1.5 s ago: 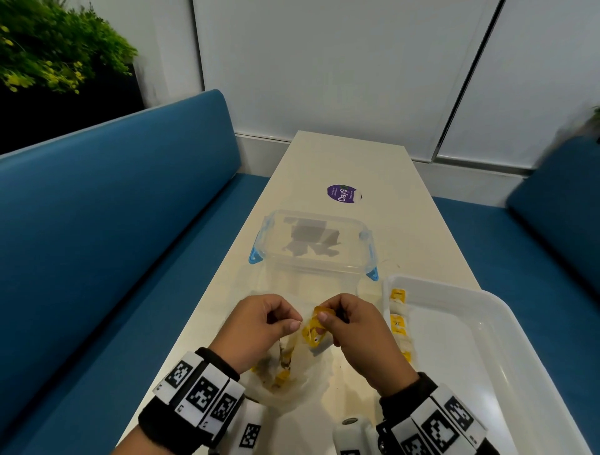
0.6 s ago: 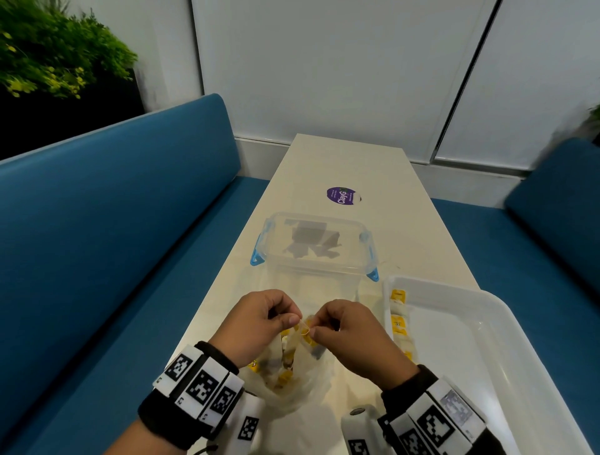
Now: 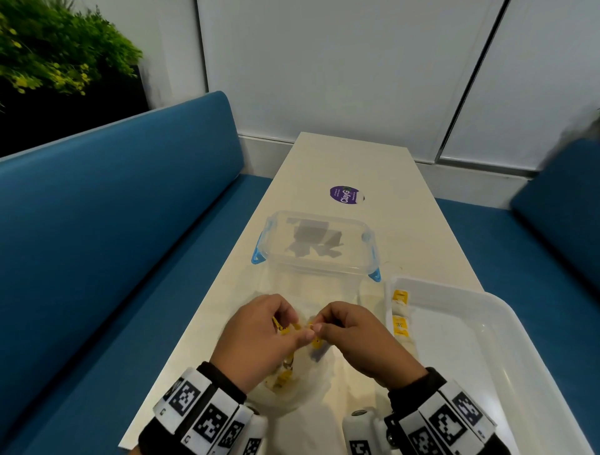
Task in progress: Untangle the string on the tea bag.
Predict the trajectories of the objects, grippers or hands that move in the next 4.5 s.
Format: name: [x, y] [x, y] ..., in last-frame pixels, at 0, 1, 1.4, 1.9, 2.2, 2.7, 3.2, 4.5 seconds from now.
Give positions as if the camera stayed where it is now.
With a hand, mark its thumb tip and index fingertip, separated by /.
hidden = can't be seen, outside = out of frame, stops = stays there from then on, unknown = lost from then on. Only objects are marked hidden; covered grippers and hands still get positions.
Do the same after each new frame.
tangled tea bags with yellow tags: [307, 338] [314, 334] [311, 336] [314, 336] [313, 336] [310, 334] [308, 336] [294, 336]
left hand: [313, 328]/[298, 323] [310, 328]/[299, 320] [301, 319]/[303, 324] [289, 305]/[284, 312] [296, 300]/[289, 314] [298, 300]/[297, 310] [299, 325]/[315, 312] [290, 307]/[292, 316]
right hand: [314, 324]/[311, 330] [326, 316]/[319, 302] [314, 332]/[313, 313] [328, 321]/[317, 308] [322, 316]/[320, 302] [314, 323]/[312, 317] [308, 312]/[304, 316] [324, 305]/[323, 310]

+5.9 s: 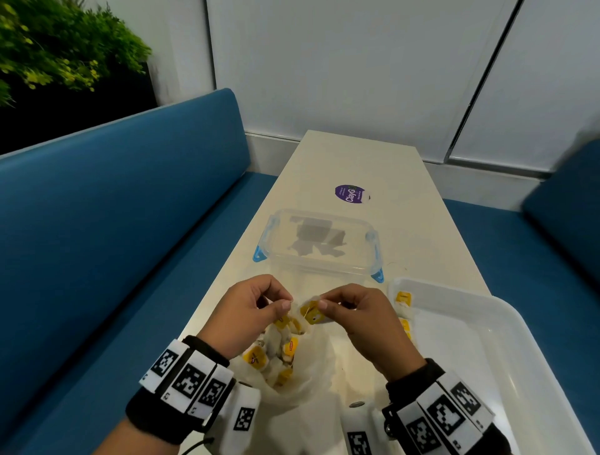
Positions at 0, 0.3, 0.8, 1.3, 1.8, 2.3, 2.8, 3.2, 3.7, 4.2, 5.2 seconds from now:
tangled tea bags with yellow tags: [305, 317] [311, 319] [312, 318] [313, 319] [313, 325] [312, 328] [311, 325] [310, 327] [311, 326] [294, 332] [308, 333]
left hand: [287, 302]/[290, 304] [284, 297]/[284, 301] [291, 300]/[295, 305] [288, 301]/[294, 302] [308, 311]/[309, 314] [309, 308]/[305, 316] [308, 311]/[300, 319] [295, 302]/[292, 315] [298, 306]/[297, 317] [301, 303]/[300, 318] [290, 318]/[294, 309]
right hand: [316, 302]/[316, 305] [326, 304]/[320, 306] [332, 299]/[324, 301] [336, 307]/[328, 307] [326, 308]/[318, 302] [322, 312]/[314, 303] [323, 306]/[316, 296] [322, 313]/[320, 272] [328, 315]/[320, 288] [294, 327]/[299, 326] [314, 310]/[315, 313]

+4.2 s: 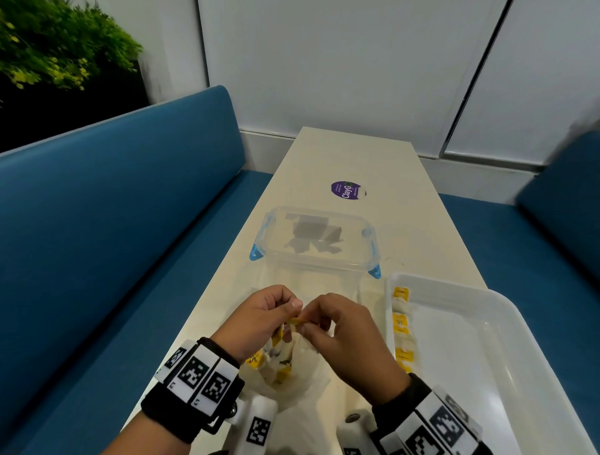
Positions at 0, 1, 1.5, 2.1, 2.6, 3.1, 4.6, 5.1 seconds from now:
tangled tea bags with yellow tags: [292, 330] [306, 330] [303, 330] [297, 326] [296, 323] [296, 327] [298, 324] [303, 329]
left hand: [299, 301]/[298, 315] [288, 316]/[291, 306] [286, 311]/[284, 306] [286, 313]/[286, 308] [283, 316]/[289, 301] [293, 326]/[292, 325] [298, 312]/[292, 303] [290, 304]/[283, 286]
right hand: [292, 324]/[297, 324] [312, 307]/[313, 310] [308, 310]/[312, 313] [308, 304]/[309, 309] [309, 307]/[309, 310] [310, 307]/[310, 310] [317, 300]/[316, 306] [315, 304]/[317, 310]

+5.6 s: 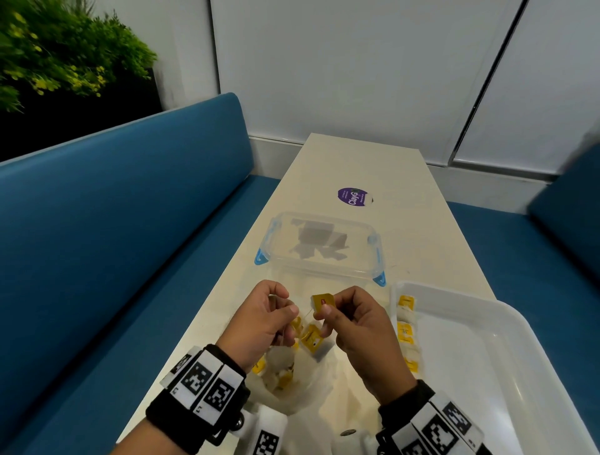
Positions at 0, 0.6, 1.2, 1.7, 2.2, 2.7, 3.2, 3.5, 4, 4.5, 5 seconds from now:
left hand: [295, 305]/[289, 298] [296, 310]/[289, 305] [286, 316]/[294, 312] [303, 328]/[306, 331] [304, 331]/[306, 328] [292, 310]/[302, 309] [301, 312]/[301, 315] [302, 312]/[304, 317] [298, 313]/[300, 323] [305, 314]/[301, 323] [294, 320]/[297, 325]
right hand: [323, 307]/[328, 312] [326, 303]/[324, 307] [327, 306]/[323, 311] [325, 306]/[323, 310] [321, 311]/[322, 297] [311, 326]/[313, 317] [313, 333]/[312, 318] [301, 330]/[309, 325] [311, 312]/[315, 318] [316, 307]/[319, 312] [317, 308]/[315, 313]

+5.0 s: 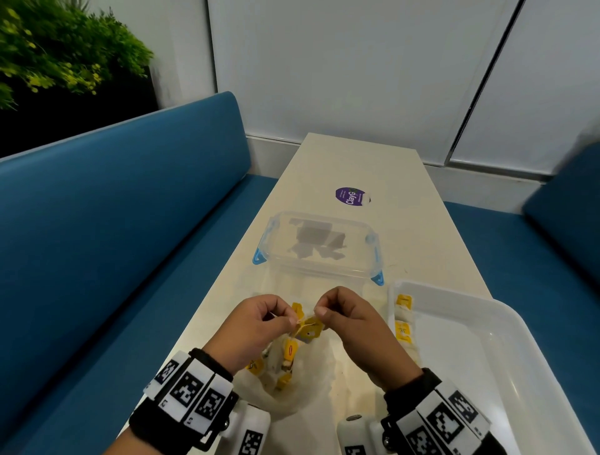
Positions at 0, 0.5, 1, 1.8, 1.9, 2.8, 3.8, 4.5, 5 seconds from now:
tangled tea bags with yellow tags: [303, 330] [301, 327] [305, 335] [297, 333] [297, 332] [294, 330] [282, 326] [298, 335] [290, 337]
left hand: [292, 319]/[296, 324] [294, 308]/[297, 314] [314, 323]/[308, 316] [287, 299]/[287, 305] [286, 298]/[286, 304] [285, 294]/[283, 305] [284, 298]/[283, 305] [284, 320]/[288, 297] [277, 320]/[288, 304]
right hand: [315, 308]/[314, 312] [315, 308]/[315, 313] [317, 309]/[314, 313] [309, 318]/[307, 298] [307, 315]/[305, 297] [304, 314]/[303, 292] [272, 334]/[283, 337] [306, 315]/[308, 323] [294, 328]/[301, 320]

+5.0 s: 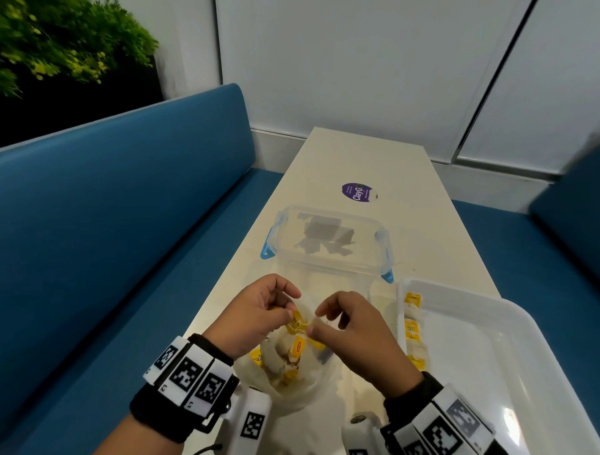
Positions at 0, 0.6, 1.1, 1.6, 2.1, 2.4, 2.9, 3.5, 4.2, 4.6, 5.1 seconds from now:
tangled tea bags with yellow tags: [301, 333] [305, 328] [307, 331] [303, 331] [300, 346] [294, 346] [294, 347] [297, 337] [298, 335] [303, 332] [297, 331]
left hand: [287, 316]/[298, 300] [298, 324]/[293, 324] [306, 316]/[304, 315] [301, 313]/[291, 312] [290, 316]/[272, 308] [294, 320]/[280, 305] [289, 313]/[276, 307] [280, 314]/[280, 316] [291, 302]/[302, 311] [293, 311]/[301, 310] [287, 304]/[284, 295]
right hand: [305, 325]/[313, 317] [311, 309]/[311, 320] [311, 308]/[310, 319] [318, 307]/[318, 320] [299, 318]/[304, 321] [307, 314]/[309, 319] [294, 316]/[305, 314] [326, 302]/[325, 310] [297, 317]/[301, 311] [308, 311]/[312, 318] [315, 328]/[319, 320]

